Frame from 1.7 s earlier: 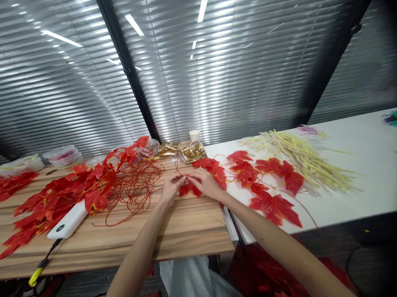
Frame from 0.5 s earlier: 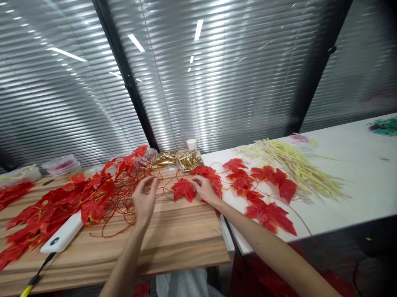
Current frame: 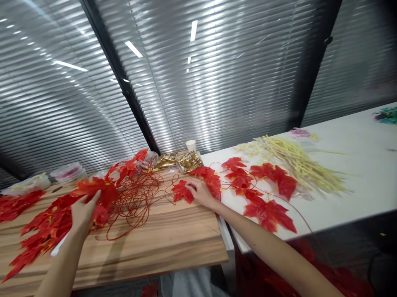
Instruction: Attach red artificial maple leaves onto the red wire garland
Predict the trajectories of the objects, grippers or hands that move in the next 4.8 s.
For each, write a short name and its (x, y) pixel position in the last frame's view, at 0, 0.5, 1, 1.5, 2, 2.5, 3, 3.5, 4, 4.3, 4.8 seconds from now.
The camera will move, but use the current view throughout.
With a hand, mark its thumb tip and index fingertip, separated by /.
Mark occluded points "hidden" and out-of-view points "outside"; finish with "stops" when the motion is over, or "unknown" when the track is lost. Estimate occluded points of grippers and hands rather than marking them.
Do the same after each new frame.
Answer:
red-orange maple leaf sprig: (113, 181) (123, 166) (192, 178) (180, 180) (188, 182) (187, 186) (185, 183) (188, 185) (184, 184) (185, 188) (187, 186)

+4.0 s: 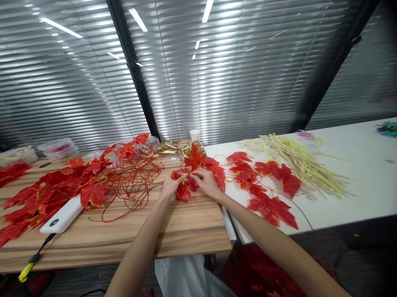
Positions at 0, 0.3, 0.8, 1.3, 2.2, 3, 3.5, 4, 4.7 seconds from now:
red-orange maple leaf sprig: (189, 172) (189, 176) (192, 174) (194, 172) (197, 172) (190, 182) (193, 181) (191, 187) (190, 189)
left hand: (188, 175)/(185, 169) (190, 176)/(185, 169) (189, 175)/(184, 170) (190, 176)/(189, 173) (193, 177)/(194, 173) (189, 173)/(189, 173) (190, 175)/(189, 173) (190, 175)/(191, 175) (189, 173)/(187, 176)

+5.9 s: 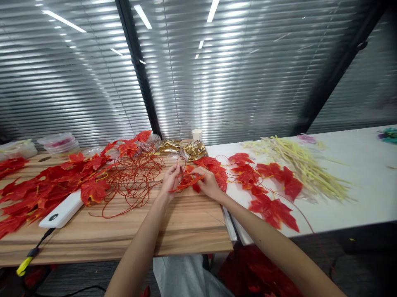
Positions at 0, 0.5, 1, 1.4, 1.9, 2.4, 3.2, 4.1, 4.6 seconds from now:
left hand: (182, 166)/(181, 169) (176, 163)/(176, 166) (174, 162)/(175, 163) (173, 162)/(173, 162) (171, 162)/(173, 160) (172, 162)/(174, 160) stops

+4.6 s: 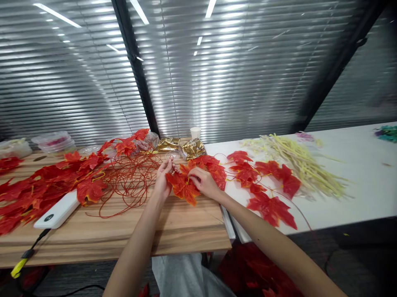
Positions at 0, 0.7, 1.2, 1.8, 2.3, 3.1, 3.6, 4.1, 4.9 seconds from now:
red-orange maple leaf sprig: (184, 184) (183, 185) (182, 186) (182, 187) (181, 188) (182, 189) stops
left hand: (174, 162)/(173, 160) (173, 161)/(172, 161) (173, 162)/(173, 162) (174, 162)/(175, 161) (175, 163)/(175, 161) (176, 163)/(176, 162) (178, 164)/(177, 162) (178, 163)/(179, 161) (181, 165)/(181, 165)

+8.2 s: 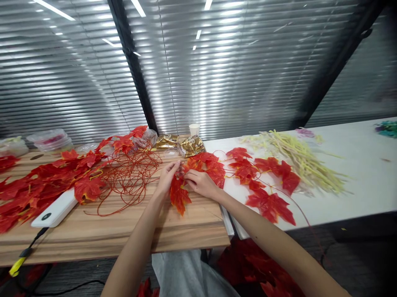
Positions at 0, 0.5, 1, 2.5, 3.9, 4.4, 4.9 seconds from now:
left hand: (182, 163)/(183, 165) (171, 159)/(179, 162) unknown

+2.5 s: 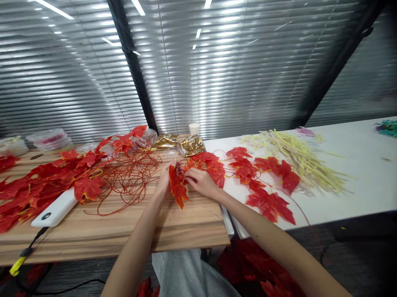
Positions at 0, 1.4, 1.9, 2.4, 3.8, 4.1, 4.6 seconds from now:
left hand: (176, 161)/(182, 164) (183, 165)/(187, 168) (184, 165)/(187, 168) (185, 165)/(188, 169) (186, 166)/(189, 170) (185, 166)/(189, 169) (177, 162)/(183, 164)

